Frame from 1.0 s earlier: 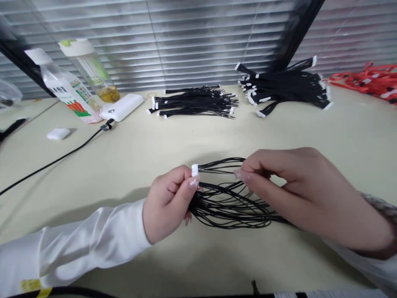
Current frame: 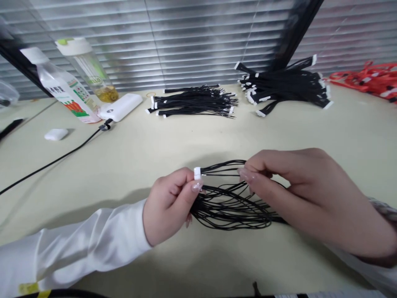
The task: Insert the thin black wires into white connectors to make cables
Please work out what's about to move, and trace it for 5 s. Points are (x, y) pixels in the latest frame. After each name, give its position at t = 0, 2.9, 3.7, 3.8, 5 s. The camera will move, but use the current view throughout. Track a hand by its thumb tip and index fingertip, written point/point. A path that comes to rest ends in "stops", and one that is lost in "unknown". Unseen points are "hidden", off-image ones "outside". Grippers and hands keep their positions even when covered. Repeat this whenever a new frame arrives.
looped bundle of black wires with white connectors: (230, 197) (230, 201) (228, 208) (227, 211) (229, 207)
left hand: (201, 180)/(193, 198) (195, 174)/(195, 189) (203, 183)/(197, 200) (204, 186)/(197, 202) (197, 173)/(194, 191)
right hand: (245, 174)/(255, 191) (271, 155)/(256, 156) (233, 184)/(232, 191) (232, 182)/(232, 189) (214, 202)/(224, 217)

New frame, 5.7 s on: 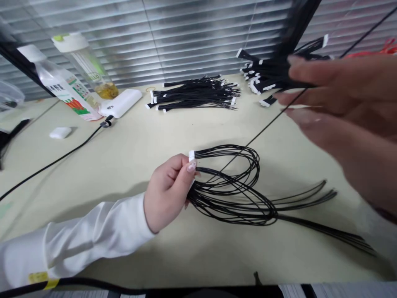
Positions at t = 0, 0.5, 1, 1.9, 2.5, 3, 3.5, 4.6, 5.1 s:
looped bundle of black wires with white connectors: (228, 187) (228, 188) (226, 191) (228, 194) (227, 195) (227, 186) (232, 194) (229, 194) (229, 199)
left hand: (195, 162)/(193, 178) (197, 168)/(193, 186) (200, 175)/(195, 191) (195, 167)/(194, 184) (196, 167)/(195, 183) (193, 162)/(194, 180) (202, 170)/(196, 187) (201, 172)/(196, 190) (203, 174)/(198, 191)

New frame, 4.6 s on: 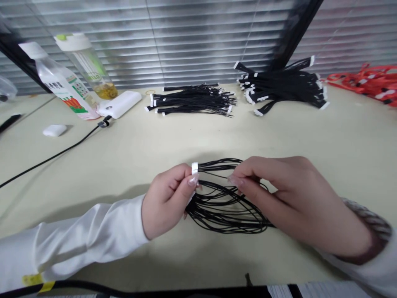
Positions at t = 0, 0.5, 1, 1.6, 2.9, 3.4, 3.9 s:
looped bundle of black wires with white connectors: (225, 197) (224, 201) (224, 204) (223, 180) (214, 155) (214, 160) (213, 159)
left hand: (199, 175)/(193, 192) (201, 177)/(195, 193) (204, 178)/(200, 194) (189, 150)/(191, 165) (182, 138)/(185, 155) (183, 143)/(185, 158) (180, 143)/(187, 158)
right hand: (238, 180)/(236, 189) (235, 176)/(231, 186) (228, 179)/(229, 186) (215, 168)/(240, 174) (238, 110)/(234, 117) (216, 128)/(219, 135) (224, 138)/(239, 148)

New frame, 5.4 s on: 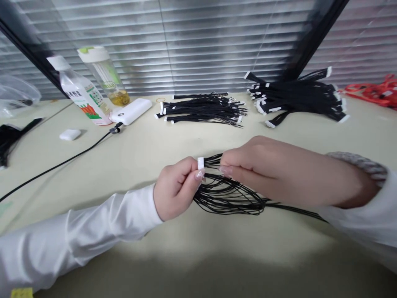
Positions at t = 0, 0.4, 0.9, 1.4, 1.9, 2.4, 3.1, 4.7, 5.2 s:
looped bundle of black wires with white connectors: (226, 188) (226, 189) (221, 191) (223, 185) (225, 190) (228, 195) (224, 189) (232, 195) (230, 205)
left hand: (202, 171)/(199, 183) (204, 176)/(200, 186) (202, 172)/(200, 183) (210, 162)/(203, 172) (203, 165)/(197, 175) (197, 168)/(196, 175) (191, 165)/(194, 170) (196, 166)/(199, 181) (201, 173)/(202, 188)
right hand: (222, 169)/(249, 179) (222, 166)/(247, 175) (213, 168)/(226, 179) (213, 161)/(223, 170) (228, 176)/(229, 172) (230, 201)/(254, 213) (227, 201)/(231, 213) (282, 165)/(266, 156) (240, 180)/(236, 184)

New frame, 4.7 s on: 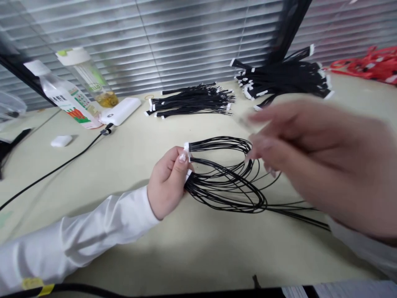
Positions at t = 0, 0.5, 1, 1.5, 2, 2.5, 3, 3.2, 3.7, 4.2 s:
looped bundle of black wires with white connectors: (222, 176) (220, 185) (220, 188) (225, 188) (221, 185) stops
left hand: (185, 153)/(191, 168) (191, 159)/(194, 175) (195, 162)/(196, 179) (193, 156)/(192, 171) (191, 156)/(193, 168) (191, 158)/(194, 167) stops
right hand: (260, 139)/(246, 133) (226, 160)/(224, 165) (224, 163)/(222, 170) (229, 174)/(250, 176) (213, 189)/(232, 202) (208, 186)/(216, 201) (213, 187)/(216, 197) (211, 188)/(219, 200) (209, 186)/(215, 198) (215, 190)/(214, 194)

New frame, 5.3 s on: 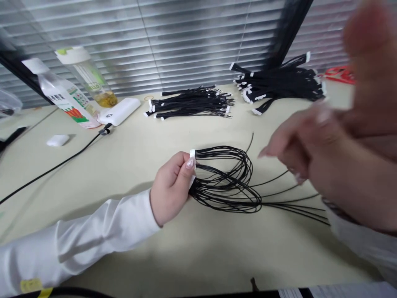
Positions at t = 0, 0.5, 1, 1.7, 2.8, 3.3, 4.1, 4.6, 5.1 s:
looped bundle of black wires with white connectors: (225, 180) (221, 185) (221, 189) (223, 180) (220, 183) (222, 181) (224, 193) (224, 199) (223, 200)
left hand: (193, 159)/(194, 174) (196, 163)/(195, 178) (199, 170)/(198, 182) (192, 159)/(193, 174) (183, 159)/(189, 169) (187, 158)/(190, 170) (195, 164)/(196, 183) (198, 168)/(199, 187) (200, 166)/(198, 186)
right hand: (296, 127)/(301, 53) (224, 167)/(226, 179) (223, 170)/(226, 184) (228, 163)/(231, 153) (213, 194)/(223, 206) (240, 180)/(241, 188) (231, 170)/(232, 179) (227, 175)/(230, 186) (232, 174)/(232, 186)

